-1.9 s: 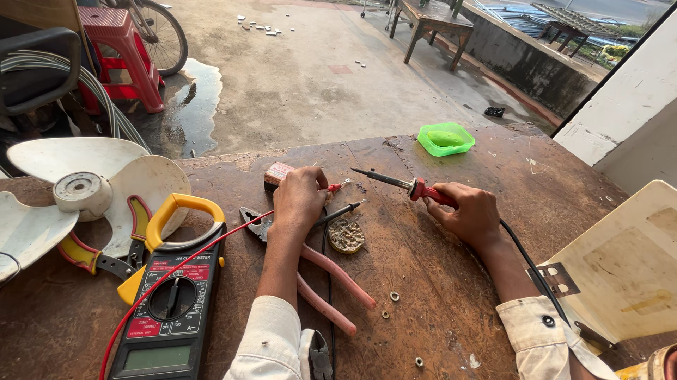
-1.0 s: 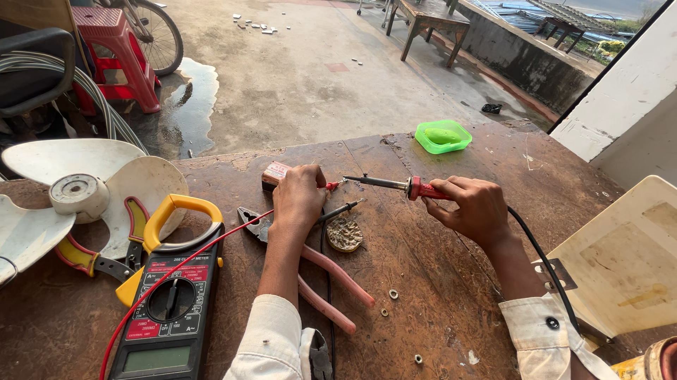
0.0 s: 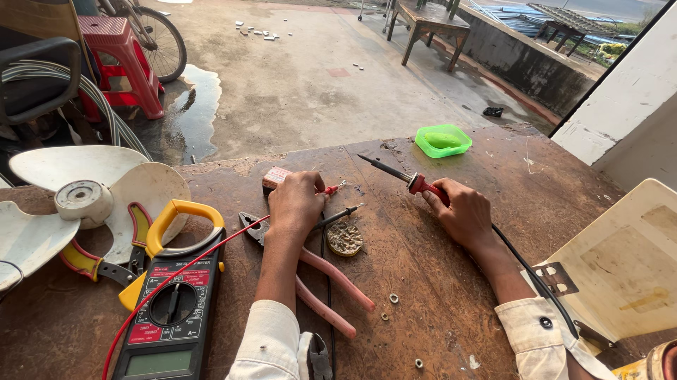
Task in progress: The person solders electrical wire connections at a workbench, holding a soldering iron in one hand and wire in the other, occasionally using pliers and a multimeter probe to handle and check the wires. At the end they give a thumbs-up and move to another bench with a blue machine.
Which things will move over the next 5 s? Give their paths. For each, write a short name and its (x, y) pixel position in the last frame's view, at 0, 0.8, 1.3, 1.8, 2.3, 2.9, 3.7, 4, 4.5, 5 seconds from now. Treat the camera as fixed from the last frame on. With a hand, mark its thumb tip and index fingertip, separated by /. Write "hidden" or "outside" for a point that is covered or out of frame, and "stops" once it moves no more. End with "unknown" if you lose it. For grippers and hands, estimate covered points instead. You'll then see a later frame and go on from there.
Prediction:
red multimeter probe: (327, 192) (326, 191) (327, 191) (324, 192) (323, 196) (323, 196) (323, 196) (323, 196) (315, 198) (314, 196)
left hand: (327, 198)/(321, 191) (321, 189)/(315, 186) (330, 174)/(327, 178) (321, 164)/(323, 177) (295, 154)/(319, 196) (285, 142)/(321, 207) (286, 177)/(313, 232) (287, 165)/(304, 209) (309, 186)/(301, 202) (306, 206)/(294, 204)
right hand: (426, 193)/(434, 188) (415, 200)/(429, 192) (412, 200)/(421, 193) (409, 203)/(421, 185) (390, 189)/(398, 160) (447, 122)/(397, 177) (441, 146)/(410, 200) (358, 194)/(367, 195) (348, 219)/(330, 207) (356, 210)/(338, 191)

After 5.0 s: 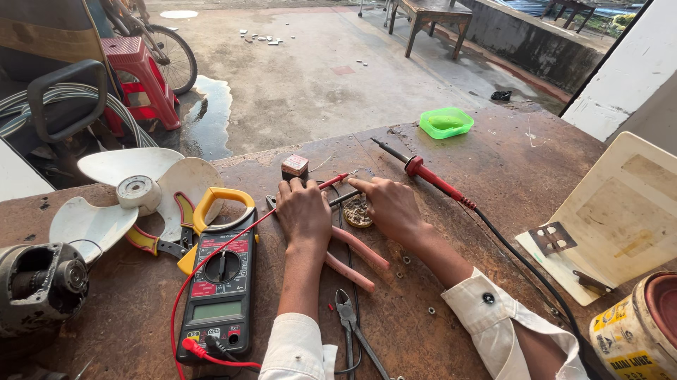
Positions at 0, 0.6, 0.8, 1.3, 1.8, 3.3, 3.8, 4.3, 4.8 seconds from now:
left hand: (322, 193)/(311, 192) (309, 193)/(310, 192) (310, 193)/(308, 190) (309, 199)/(314, 196) (320, 195)/(316, 182) (319, 194)/(321, 183) stops
right hand: (369, 193)/(351, 177) (426, 126)/(411, 183) (430, 126)/(412, 182) (411, 183)/(437, 164) (424, 170)/(430, 156) (430, 181)/(426, 168) stops

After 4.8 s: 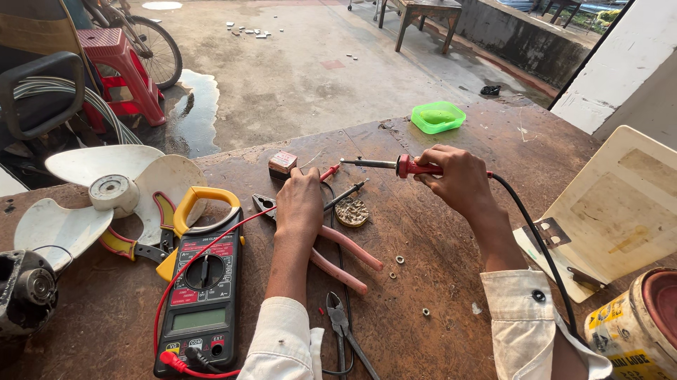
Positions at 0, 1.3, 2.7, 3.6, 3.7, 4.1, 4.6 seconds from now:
red-handled soldering iron: (409, 167) (409, 165) (410, 164) (427, 178) (427, 178) (426, 179) (405, 159)
right hand: (417, 179)/(418, 163) (419, 178)/(417, 162) (418, 176)/(418, 162) (442, 186)/(434, 171) (442, 185)/(433, 169) (442, 185)/(434, 168) (416, 167)/(411, 156)

